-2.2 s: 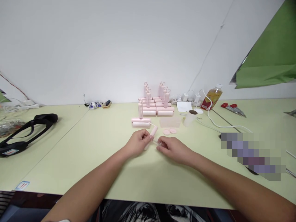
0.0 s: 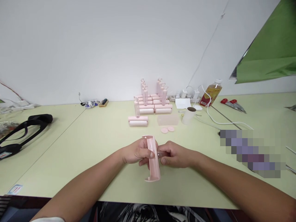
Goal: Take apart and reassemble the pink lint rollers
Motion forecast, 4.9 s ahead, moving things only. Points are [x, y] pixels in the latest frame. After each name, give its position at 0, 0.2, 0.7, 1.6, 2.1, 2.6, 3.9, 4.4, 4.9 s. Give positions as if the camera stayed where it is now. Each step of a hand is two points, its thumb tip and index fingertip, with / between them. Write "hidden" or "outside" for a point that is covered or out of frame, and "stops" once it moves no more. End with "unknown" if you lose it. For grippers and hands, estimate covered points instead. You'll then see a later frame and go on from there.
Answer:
pink roller frame: [153, 158] [154, 157] [155, 157] [154, 144] [157, 143] [154, 147] [155, 149] [154, 145] [146, 137]
clear pink handle tube: [161, 154] [162, 152] [163, 151] [166, 144] [165, 142] [161, 144] stops
left hand: [156, 157]/[155, 154] [157, 155]/[154, 153] [159, 155]/[155, 150] [157, 144]/[160, 140] [154, 136]/[156, 140] [158, 143]/[161, 142] [158, 146]/[163, 143] [157, 141]/[161, 141] [151, 135]/[153, 132]
right hand: [162, 163]/[165, 164] [161, 161]/[165, 162] [162, 161]/[170, 158] [161, 148]/[159, 143] [163, 142]/[161, 141] [161, 147]/[163, 149] [159, 154]/[157, 151] [159, 149]/[160, 149] [159, 150]/[163, 149]

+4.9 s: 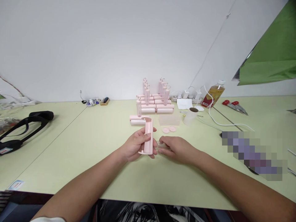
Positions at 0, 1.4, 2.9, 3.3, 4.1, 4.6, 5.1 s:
pink roller frame: [148, 137] [175, 125] stops
clear pink handle tube: [162, 146] [165, 148] [161, 142] [159, 145] [150, 133] [161, 129] [165, 127]
pink handle cap with loop: hidden hidden [165, 142] [161, 146] [167, 139] [175, 129] [174, 132]
left hand: [152, 135]/[155, 131] [166, 127]/[166, 125] [156, 145]/[155, 142] [164, 150]/[158, 149] [154, 137]/[155, 135] [152, 134]/[149, 129] [156, 137]/[151, 135]
right hand: [160, 150]/[163, 148] [160, 153]/[160, 138] [162, 137]/[170, 149] [162, 142]/[170, 154] [170, 131]/[169, 142] [174, 124]/[173, 129] [171, 128]/[170, 123]

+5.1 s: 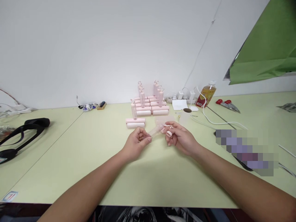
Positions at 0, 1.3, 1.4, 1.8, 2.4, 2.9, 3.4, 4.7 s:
clear pink handle tube: [156, 129] [181, 118] stops
pink handle cap with loop: [169, 133] hidden hidden [188, 125] [184, 128] stops
pink roller frame: [136, 121] [136, 121] [136, 121] [136, 121] [136, 121] [137, 121] [132, 123] [145, 159]
clear pink handle with loop cap: [134, 111] [134, 111] [134, 111] [134, 111] [134, 111] [136, 112] [145, 119] [158, 158]
clear roller cover: [136, 126] [136, 126] [136, 126] [136, 126] [136, 126] [138, 127] [124, 126] [151, 123]
white adhesive roll: [136, 125] [136, 125] [136, 125] [136, 125] [136, 125] [138, 125] [126, 125] [138, 159]
left hand: [152, 139]/[147, 138] [155, 148]/[155, 150] [155, 148]/[155, 150] [155, 149]/[155, 150] [137, 129]/[137, 128] [135, 129]/[130, 121] [127, 119]/[120, 113] [151, 127]/[152, 118]
right hand: [166, 130]/[166, 125] [178, 121]/[181, 124] [177, 122]/[180, 125] [185, 127]/[187, 127] [183, 129]/[189, 129] [192, 111]/[199, 119] [173, 125]/[175, 125] [168, 162]/[164, 164]

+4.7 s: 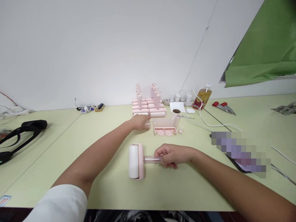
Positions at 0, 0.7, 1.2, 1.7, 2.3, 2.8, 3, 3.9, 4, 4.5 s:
pink roller frame: [141, 161] [140, 136] [142, 152] [144, 153] [146, 155] [145, 152] [146, 152] [144, 156] stops
clear pink handle with loop cap: [154, 160] [152, 145] [153, 169] [157, 167] [155, 175] [143, 172] [142, 172] [142, 177] stops
clear roller cover: [148, 125] [141, 126] stops
white adhesive roll: [134, 161] [138, 129] [143, 141] [144, 140] [147, 144] [145, 144] [146, 142] [144, 138] stops
left hand: [148, 128]/[150, 119] [141, 127]/[140, 127] [151, 147]/[151, 142] [152, 145]/[151, 141] [153, 150]/[153, 147] [149, 146]/[147, 144] [149, 145]/[147, 143] [143, 140]/[139, 131] [143, 140]/[137, 131] [141, 139]/[134, 131]
right hand: [164, 164]/[161, 166] [152, 148]/[154, 152] [152, 144]/[151, 136] [153, 142]/[154, 138] [154, 147]/[156, 140] [152, 147]/[157, 142] [151, 145]/[158, 143] [155, 140]/[155, 134] [156, 140]/[155, 133] [154, 140]/[152, 135]

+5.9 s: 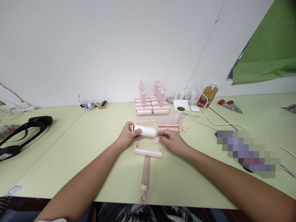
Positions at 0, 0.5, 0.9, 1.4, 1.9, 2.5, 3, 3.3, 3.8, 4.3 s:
pink roller frame: [148, 153] [148, 153] [148, 153] [148, 153] [148, 153] [148, 153] [148, 153] [150, 156] [145, 138] [143, 147]
clear pink handle with loop cap: [146, 173] [146, 173] [146, 173] [146, 173] [146, 173] [146, 173] [146, 173] [145, 177] [156, 150] [159, 150]
white adhesive roll: [145, 131] [155, 125] [154, 128] [147, 126] [127, 119] [129, 118] stops
round pink end cap: [156, 140] [156, 140] [156, 140] [156, 140] [154, 140] [152, 134] stops
round pink end cap: [134, 129] [140, 128] [140, 138] [142, 138] [142, 138] [141, 136] stops
left hand: [143, 129]/[133, 126] [143, 126]/[140, 128] [144, 134]/[143, 131] [139, 127]/[139, 131] [129, 120]/[126, 114] [142, 135]/[142, 137] [142, 133]/[144, 137] [150, 157]/[144, 157] [147, 134]/[142, 139] [147, 147]/[150, 148]
right hand: [160, 137]/[157, 137] [161, 130]/[162, 134] [162, 131]/[162, 135] [159, 134]/[156, 133] [154, 146]/[151, 141] [153, 153]/[147, 144] [153, 155]/[147, 143] [157, 142]/[153, 135] [155, 154]/[150, 149] [158, 158]/[159, 154]

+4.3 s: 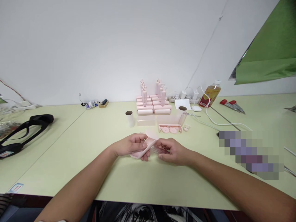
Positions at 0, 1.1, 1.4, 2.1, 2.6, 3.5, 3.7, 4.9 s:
pink roller frame: [145, 147] [150, 150] [150, 158] [139, 137] [150, 127] [152, 129] [151, 129] [150, 127]
left hand: [148, 147]/[151, 148] [154, 149]/[157, 148] [155, 157]/[155, 156] [146, 135]/[144, 137] [145, 128]/[145, 128] [152, 133]/[145, 129] [153, 132]/[145, 129] [148, 134]/[143, 129]
right hand: [159, 158]/[160, 154] [159, 155]/[155, 157] [161, 161]/[165, 163] [160, 158]/[167, 156] stops

